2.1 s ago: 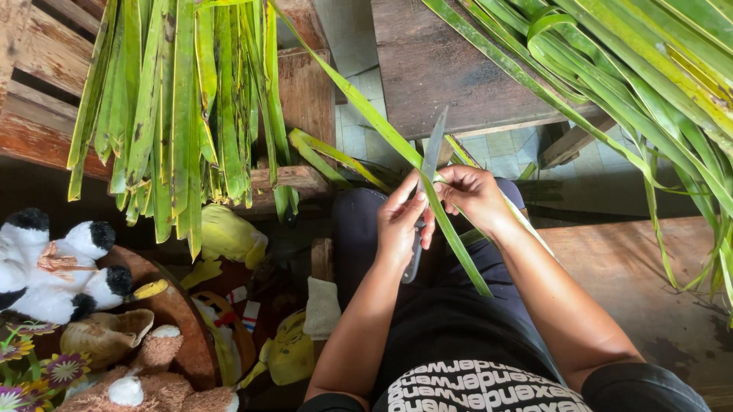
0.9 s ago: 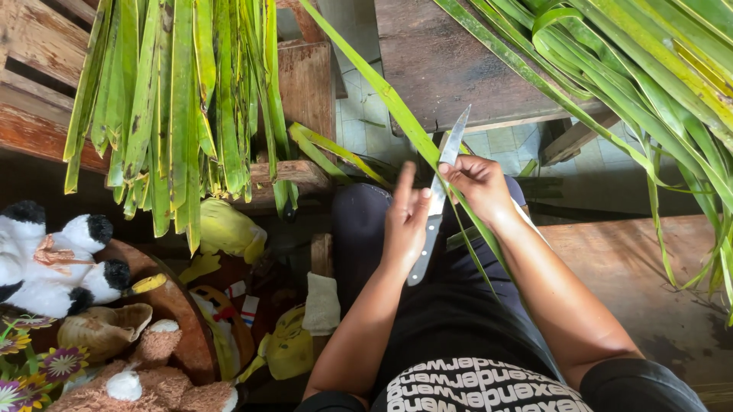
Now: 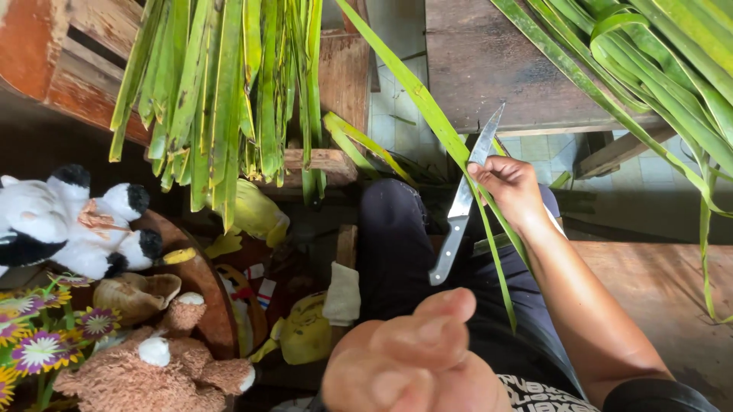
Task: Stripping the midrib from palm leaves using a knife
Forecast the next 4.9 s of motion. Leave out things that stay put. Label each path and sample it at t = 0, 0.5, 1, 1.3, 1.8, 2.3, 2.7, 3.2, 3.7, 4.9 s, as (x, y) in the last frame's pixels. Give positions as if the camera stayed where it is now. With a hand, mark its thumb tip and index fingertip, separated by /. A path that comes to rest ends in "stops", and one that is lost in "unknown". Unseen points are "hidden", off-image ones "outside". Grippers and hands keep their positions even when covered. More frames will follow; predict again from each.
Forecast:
long green palm leaf with midrib: (451, 140) (459, 145) (462, 149) (458, 155) (444, 164) (443, 164) (440, 167) (455, 165) (452, 172) (452, 181)
left hand: (399, 389)/(406, 379) (475, 330)/(470, 287) (437, 282)/(350, 174) (461, 212)/(450, 180) (454, 213)/(448, 182) (456, 215)/(452, 180) (453, 208)/(452, 179) (470, 213)/(464, 177) (455, 203)/(450, 171) (454, 200)/(448, 171)
right hand: (474, 169)/(477, 187) (476, 171)/(486, 193) (481, 178)/(486, 196) (473, 177)/(478, 194) (470, 193)/(465, 185) (468, 195)/(466, 195) (474, 197)/(471, 203) (475, 188)/(474, 193) (475, 187)/(472, 195) (467, 188)/(465, 192)

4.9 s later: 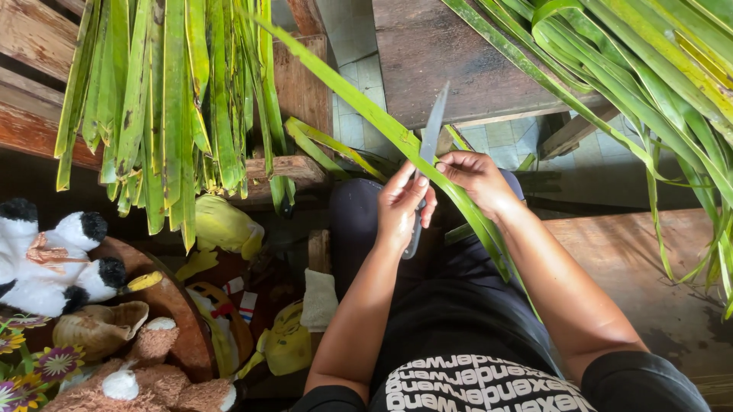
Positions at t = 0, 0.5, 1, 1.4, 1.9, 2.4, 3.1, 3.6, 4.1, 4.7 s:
black-handled knife: (424, 172) (424, 168) (424, 168) (424, 169) (414, 166) (425, 170) (418, 164) stops
long green palm leaf with midrib: (421, 162) (427, 166) (431, 169) (433, 171) (434, 172) (437, 172) (435, 172) (437, 173) stops
left hand: (425, 182)/(417, 152) (425, 178)/(415, 149) (424, 178)/(416, 149) (423, 178)/(414, 148) (414, 176)/(405, 147) (424, 180)/(416, 148) (418, 173)/(409, 142) stops
right hand: (437, 168)/(436, 172) (438, 164)/(438, 169) (437, 160)/(435, 166) (435, 162)/(434, 165) (439, 160)/(435, 166) (437, 158)/(433, 160) (434, 162)/(431, 161) (433, 159)/(429, 160) (432, 160)/(428, 162) (427, 155)/(423, 155)

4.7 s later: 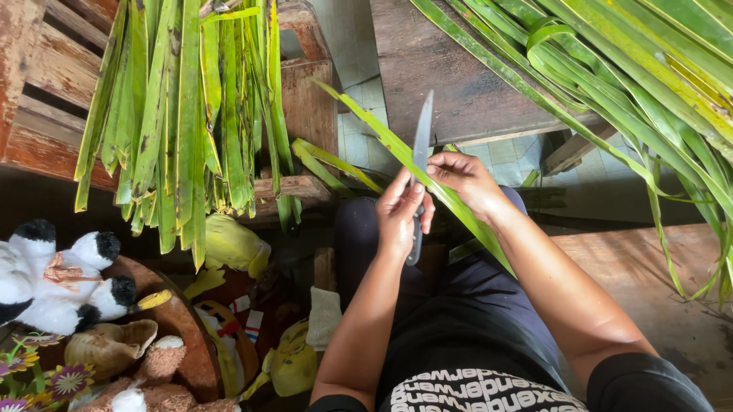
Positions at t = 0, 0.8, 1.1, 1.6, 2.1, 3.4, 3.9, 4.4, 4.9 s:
black-handled knife: (418, 179) (411, 175) (416, 179) (411, 180) (403, 177) (414, 190) (410, 188) (378, 173) (406, 203)
long green palm leaf with midrib: (441, 192) (441, 195) (444, 195) (442, 199) (439, 196) (441, 201) (441, 203) (438, 188) (459, 213)
left hand: (419, 187)/(408, 157) (412, 185)/(399, 156) (416, 189)/(403, 159) (413, 189)/(399, 161) (405, 185)/(391, 159) (414, 195)/(405, 169) (406, 195)/(402, 169) (378, 206)/(361, 163) (409, 200)/(399, 170)
right hand: (429, 170)/(425, 170) (430, 172)/(425, 174) (428, 173)/(423, 174) (423, 172)/(420, 175) (419, 170)/(416, 172) (418, 177)/(415, 175) (423, 183)/(420, 181) (429, 177)/(423, 169) (422, 189)/(418, 182)

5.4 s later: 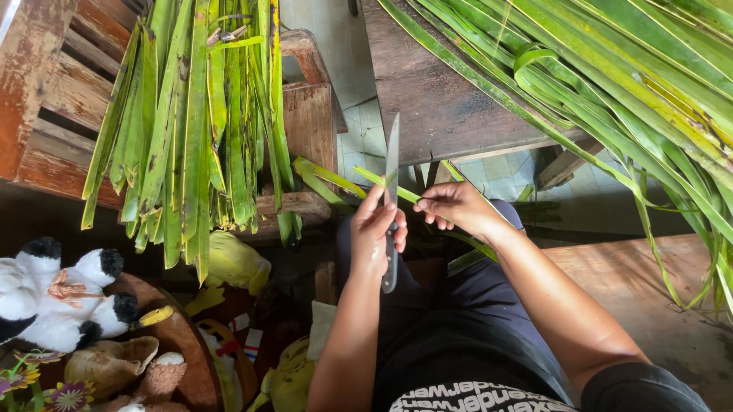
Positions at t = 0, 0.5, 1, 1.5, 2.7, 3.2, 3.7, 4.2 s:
black-handled knife: (391, 201) (410, 215) (427, 213) (424, 216) (418, 209) (417, 211) (416, 207) (403, 196)
long green palm leaf with midrib: (419, 201) (423, 200) (438, 195) (437, 195) (434, 200) (431, 198) stops
left hand: (395, 206)/(385, 177) (412, 216)/(404, 185) (426, 218)/(420, 185) (424, 216)/(422, 189) (421, 209)/(413, 181) (419, 210)/(411, 181) (418, 206)/(410, 177) (404, 191)/(392, 165)
right hand: (423, 205)/(419, 207) (427, 204)/(422, 202) (436, 199)/(436, 200) (436, 198)/(438, 196) (441, 206)/(438, 197) (435, 199)/(429, 195) (435, 197)/(430, 195) (438, 198)/(436, 196)

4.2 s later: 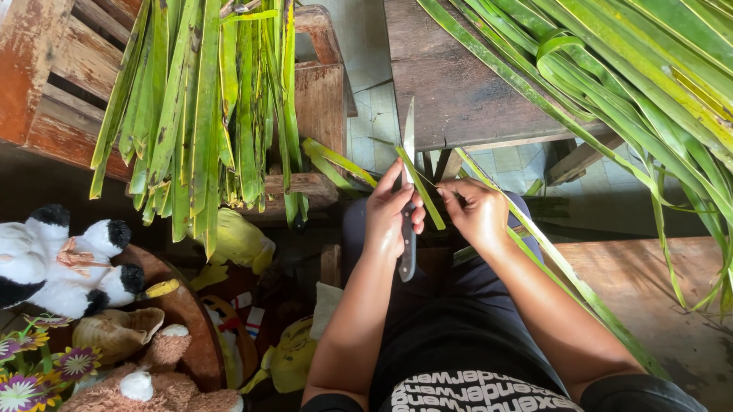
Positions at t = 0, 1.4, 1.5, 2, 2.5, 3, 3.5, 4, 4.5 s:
black-handled knife: (408, 190) (432, 193) (433, 196) (408, 183) (437, 201) (436, 200) (410, 184) (440, 205) (433, 205)
long green palm leaf with midrib: (436, 188) (446, 178) (447, 178) (447, 178) (453, 175) (450, 176) (447, 177) (453, 179) (446, 181)
left hand: (409, 185)/(397, 158) (435, 194)/(426, 161) (437, 195)/(427, 162) (412, 181)/(398, 151) (441, 202)/(430, 164) (439, 202)/(429, 165) (411, 185)/(400, 153) (442, 209)/(430, 173) (436, 205)/(428, 172)
right hand: (444, 192)/(442, 190) (449, 180)/(449, 181) (447, 178)/(449, 179) (451, 181)/(453, 182) (448, 175)/(447, 178) (449, 178)/(449, 180) (450, 178)/(450, 180) (449, 182)/(450, 181) (447, 187)/(450, 186)

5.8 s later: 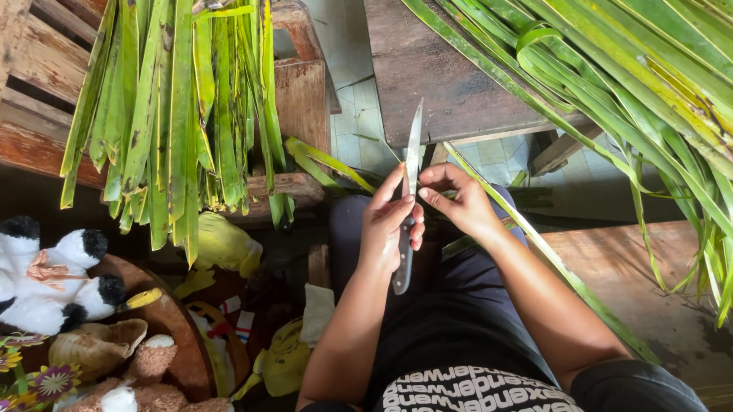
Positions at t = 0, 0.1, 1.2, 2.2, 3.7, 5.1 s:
black-handled knife: (409, 196) (410, 197) (394, 188) (400, 194) (427, 211) (422, 213)
long green palm leaf with midrib: (421, 187) (422, 188) (417, 178) (421, 183) (446, 201) (435, 196)
left hand: (411, 198)/(399, 165) (411, 198)/(400, 165) (398, 193)/(384, 160) (404, 198)/(391, 163) (428, 217)/(420, 180) (422, 216)/(415, 181)
right hand: (419, 195)/(420, 180) (418, 196)/(417, 180) (421, 184)/(422, 184) (424, 191)/(424, 190) (437, 188)/(433, 190) (436, 198)/(432, 196)

